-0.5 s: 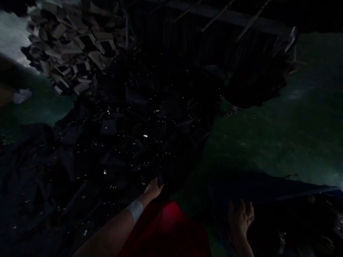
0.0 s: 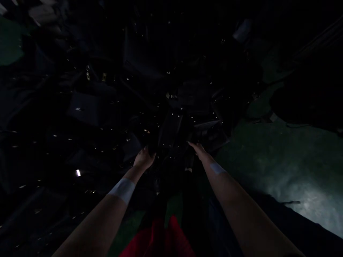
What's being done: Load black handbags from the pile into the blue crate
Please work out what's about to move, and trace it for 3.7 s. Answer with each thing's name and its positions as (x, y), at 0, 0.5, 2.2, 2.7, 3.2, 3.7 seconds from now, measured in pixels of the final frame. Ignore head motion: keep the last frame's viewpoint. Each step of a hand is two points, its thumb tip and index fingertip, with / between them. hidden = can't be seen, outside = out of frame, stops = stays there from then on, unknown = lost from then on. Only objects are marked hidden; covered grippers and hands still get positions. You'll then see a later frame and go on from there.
black handbag: hidden (189, 131) (248, 222) outside outside outside
black handbag: hidden (171, 126) hidden hidden outside outside
left hand: (154, 154)/(147, 147) (173, 135)/(159, 128) unknown
right hand: (188, 144)/(193, 144) (191, 146)/(193, 142) (241, 246)/(236, 234) unknown

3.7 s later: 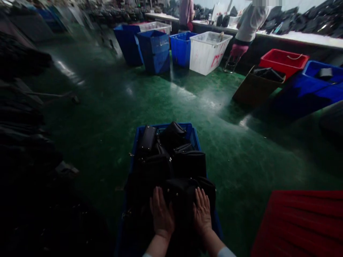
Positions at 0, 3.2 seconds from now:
left hand: (166, 201)/(159, 190) outside
right hand: (193, 205)/(194, 191) outside

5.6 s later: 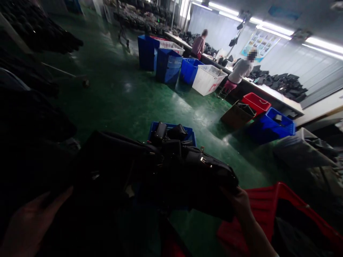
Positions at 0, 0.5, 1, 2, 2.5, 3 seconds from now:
bunch of black handbags: hidden (175, 118) (167, 133) (184, 132) (191, 132) (182, 130)
bunch of black handbags: (201, 182) (212, 150) (186, 155) (174, 161) (175, 156) (174, 155)
right hand: (221, 189)/(223, 187) (226, 160)/(221, 160) (194, 156)/(200, 159) (179, 157)/(182, 153) (176, 158)/(180, 154) (176, 155)/(180, 151)

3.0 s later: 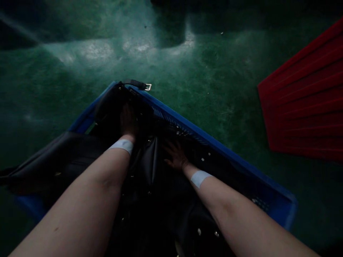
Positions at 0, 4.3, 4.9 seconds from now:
right hand: (164, 162)/(162, 146) outside unknown

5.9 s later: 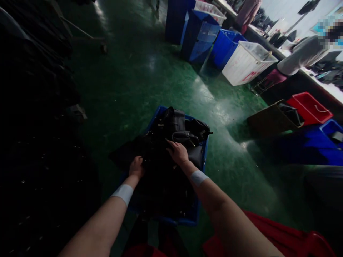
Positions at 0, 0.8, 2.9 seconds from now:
bunch of black handbags: (174, 164) (177, 164) (178, 157)
left hand: (143, 163)/(144, 160) (153, 167)/(149, 161) unknown
right hand: (169, 148)/(169, 141) (174, 152)/(183, 146) (178, 154)/(187, 148)

